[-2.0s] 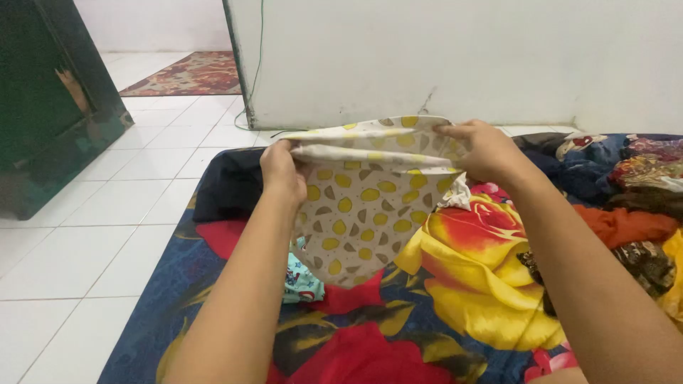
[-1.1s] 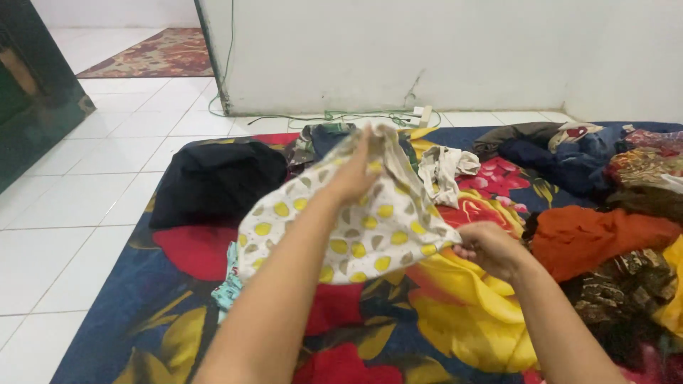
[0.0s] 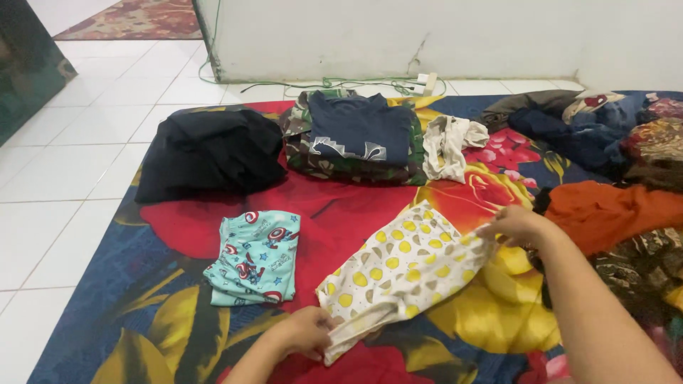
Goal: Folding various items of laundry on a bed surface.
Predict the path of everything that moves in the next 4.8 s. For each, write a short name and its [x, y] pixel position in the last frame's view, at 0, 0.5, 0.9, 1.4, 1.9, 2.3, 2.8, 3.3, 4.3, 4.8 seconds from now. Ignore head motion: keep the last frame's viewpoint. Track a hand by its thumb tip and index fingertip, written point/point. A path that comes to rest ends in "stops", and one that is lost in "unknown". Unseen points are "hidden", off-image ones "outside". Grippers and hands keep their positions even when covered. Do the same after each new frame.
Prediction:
white lemon-print garment: [400, 272] [393, 269] [394, 268] [389, 282] [371, 291] [265, 219] [241, 238] [250, 230] [246, 277] [246, 277]
orange shorts: [614, 211] [614, 211] [614, 211] [614, 211] [614, 211] [614, 211] [614, 211] [611, 219] [346, 249] [325, 286]
brown batik-patterned garment: [640, 267] [640, 267] [640, 267] [640, 267] [640, 267] [640, 267] [640, 267] [640, 267] [640, 267] [623, 211]
left hand: [329, 344]/[336, 335] [342, 291]/[328, 261] [335, 293]/[339, 282] [295, 316]/[315, 311] [344, 275]/[361, 284] [274, 229]/[271, 220] [271, 269]/[277, 246] [297, 244]/[292, 228] [286, 199]/[286, 198] [277, 216]/[280, 207]
right hand: [478, 233]/[490, 232] [400, 228]/[385, 213] [455, 227]/[454, 223] [440, 240]/[444, 222] [382, 280]/[384, 267] [284, 280]/[273, 251] [277, 290]/[274, 272] [537, 244]/[537, 222] [394, 248]/[399, 230] [569, 222]/[645, 185]

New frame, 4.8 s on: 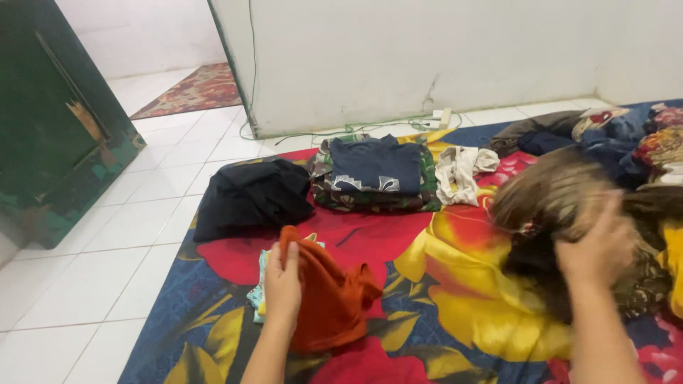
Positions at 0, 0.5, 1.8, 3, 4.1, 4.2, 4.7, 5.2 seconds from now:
orange shorts: [326, 293] [360, 314] [364, 205] [376, 228] [321, 240] [299, 230] [278, 272] [279, 260]
brown batik-patterned garment: [571, 219] [520, 256] stops
left hand: [291, 242]/[293, 236] [359, 264]/[365, 254] [331, 191]/[336, 185] [360, 239]/[338, 217] [300, 242]/[280, 235] [278, 230]/[263, 227] [289, 241]/[274, 210] [299, 294]/[299, 261]
right hand: [558, 236]/[618, 197] [382, 290]/[376, 271] [392, 194]/[396, 178] [434, 224]/[429, 225] [351, 230]/[352, 220] [331, 222]/[335, 213] [277, 314]/[279, 307] [279, 302]/[287, 276]

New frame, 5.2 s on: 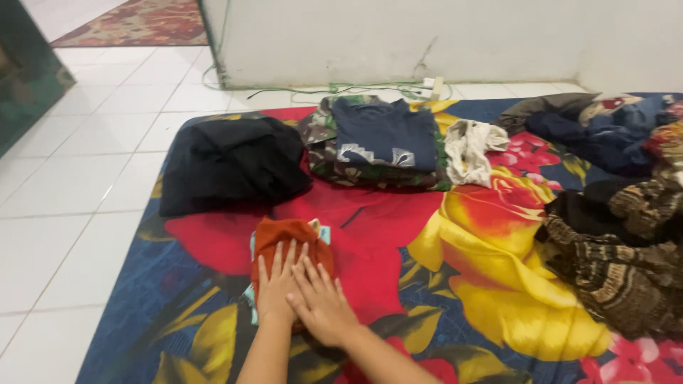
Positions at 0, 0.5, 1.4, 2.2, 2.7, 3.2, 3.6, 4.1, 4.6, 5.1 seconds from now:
orange shorts: [293, 251] [298, 273] [302, 265] [307, 265] [299, 225] [299, 276] [299, 263] [288, 260] [297, 251] [297, 251]
brown batik-patterned garment: [624, 261] [624, 261] [624, 261] [624, 261] [624, 261] [624, 261] [624, 261] [624, 261] outside [440, 295]
left hand: [303, 283]/[304, 246] [282, 249]/[259, 233] [269, 228]/[239, 215] [289, 232]/[300, 222] [210, 240]/[256, 217] [271, 279]/[258, 262] [296, 255]/[301, 236] [299, 274]/[289, 248] [481, 295]/[446, 237] [294, 185]/[317, 166]
right hand: [288, 298]/[295, 265] [322, 304]/[323, 280] [333, 278]/[331, 273] [339, 295]/[321, 298] [349, 195]/[335, 187] [299, 233]/[295, 219] [304, 234]/[304, 209] [355, 276]/[350, 254] [570, 196]/[569, 185] [444, 241]/[434, 217]

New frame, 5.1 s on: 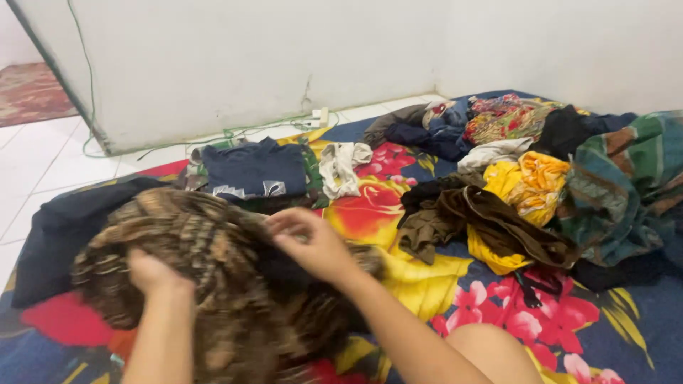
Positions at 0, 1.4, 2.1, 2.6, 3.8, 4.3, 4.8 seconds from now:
light blue cartoon-print garment: hidden [260, 281] [306, 134] [375, 163] stops
orange shorts: [121, 343] [217, 272] [340, 134] [345, 156] stops
brown batik-patterned garment: [213, 283] [387, 234] [392, 178] [392, 178] [410, 232] [382, 258] [382, 258]
white briefs: [343, 167] [343, 167] [387, 151] [425, 151] [204, 284] [191, 268] [201, 355]
left hand: [136, 229]/[159, 206] [207, 283]/[211, 282] [334, 143]/[328, 135] [329, 171]/[317, 178] [162, 262]/[175, 256] [136, 236]/[140, 242] [134, 292]/[110, 289]
right hand: [276, 239]/[269, 222] [333, 227]/[333, 204] [404, 162]/[411, 160] [432, 153]/[454, 154] [385, 224]/[379, 207] [218, 226]/[217, 220] [213, 305]/[215, 280]

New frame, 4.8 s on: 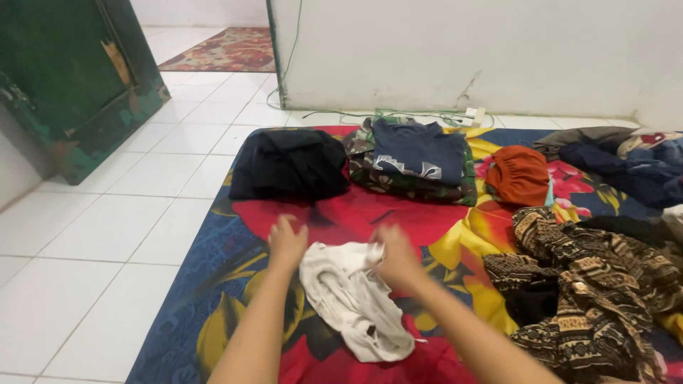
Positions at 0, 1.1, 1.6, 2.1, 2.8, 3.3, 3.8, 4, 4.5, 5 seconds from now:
white briefs: [352, 299] [337, 285] [340, 297] [337, 285] [381, 257] [415, 240] [367, 190] [364, 262] [368, 260] [359, 275]
left hand: [308, 227]/[293, 218] [281, 288]/[279, 282] [348, 262]/[350, 254] [296, 233]/[301, 221] [360, 217]/[356, 216] [339, 210]/[308, 227] [273, 202]/[269, 198] [297, 288]/[285, 285] [313, 239]/[299, 221] [373, 264]/[356, 260]
right hand: [369, 263]/[376, 243] [395, 310]/[377, 299] [373, 268]/[375, 248] [364, 290]/[371, 271] [422, 208]/[412, 177] [505, 149]/[472, 128] [451, 200]/[449, 199] [456, 264]/[455, 261] [425, 228]/[416, 209] [367, 277]/[397, 254]

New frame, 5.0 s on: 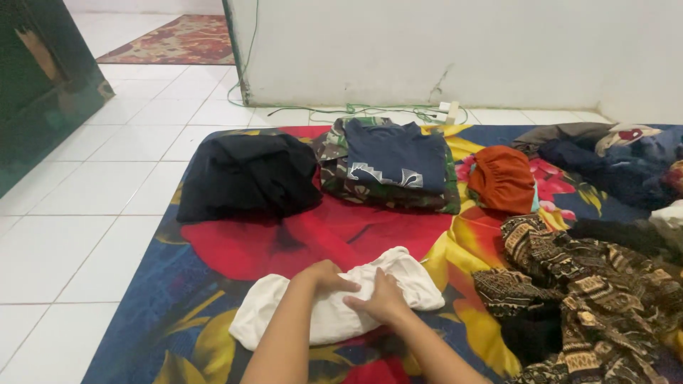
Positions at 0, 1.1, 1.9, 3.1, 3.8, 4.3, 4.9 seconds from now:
white briefs: [339, 299] [382, 278] [371, 247] [347, 270] [355, 215] [332, 259] [345, 294]
left hand: [354, 289]/[335, 282] [302, 285]/[313, 254] [252, 246]/[249, 211] [244, 229]/[239, 219] [224, 158]/[233, 171] [264, 228]/[258, 216] [341, 263]/[328, 240]
right hand: [348, 302]/[380, 273] [490, 249]/[487, 248] [480, 221]/[476, 166] [454, 214]/[442, 208] [483, 140]/[480, 141] [414, 200]/[419, 184] [399, 271]/[404, 257]

